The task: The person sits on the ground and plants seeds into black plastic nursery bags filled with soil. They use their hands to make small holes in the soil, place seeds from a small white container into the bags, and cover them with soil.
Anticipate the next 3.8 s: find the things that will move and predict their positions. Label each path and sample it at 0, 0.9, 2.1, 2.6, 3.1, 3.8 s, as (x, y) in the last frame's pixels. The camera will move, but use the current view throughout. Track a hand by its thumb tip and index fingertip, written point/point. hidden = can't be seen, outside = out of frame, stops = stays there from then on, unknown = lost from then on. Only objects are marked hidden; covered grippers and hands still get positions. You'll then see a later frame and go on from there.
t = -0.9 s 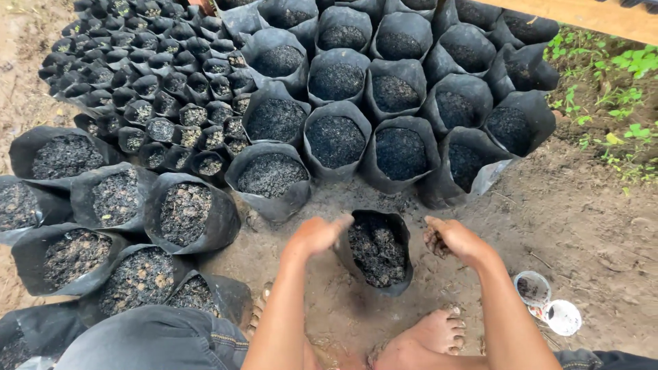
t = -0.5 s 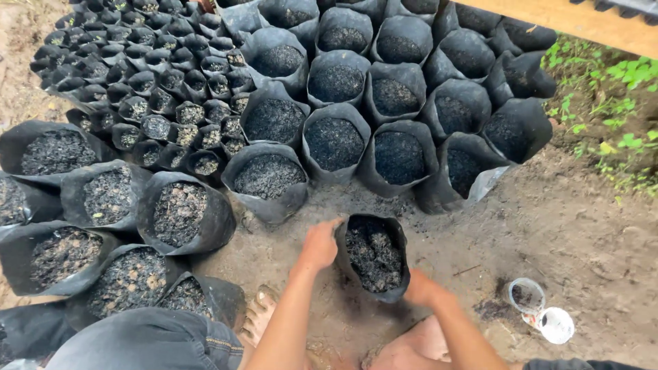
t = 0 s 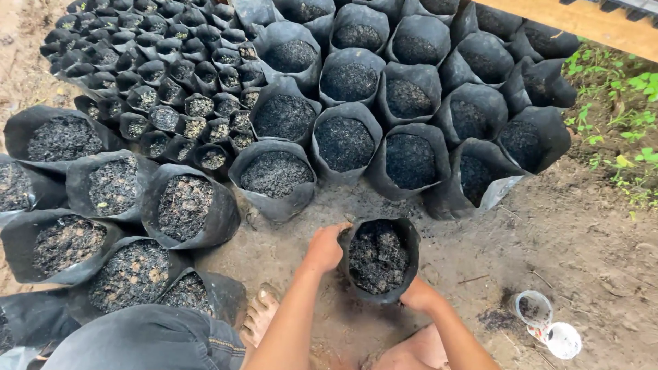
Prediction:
black plastic nursery bag filled with soil: (379, 259) (383, 249) (386, 252) (381, 243) (386, 241) (383, 247)
left hand: (332, 241)/(342, 227) (340, 250)/(346, 231) (374, 241)/(355, 235) (347, 246)/(339, 249) (353, 211)/(336, 230) (338, 244)/(353, 225)
right hand: (399, 288)/(400, 296) (415, 265)/(413, 267) (406, 234)/(421, 273) (420, 233)/(429, 248) (425, 231)/(421, 245) (404, 268)/(403, 266)

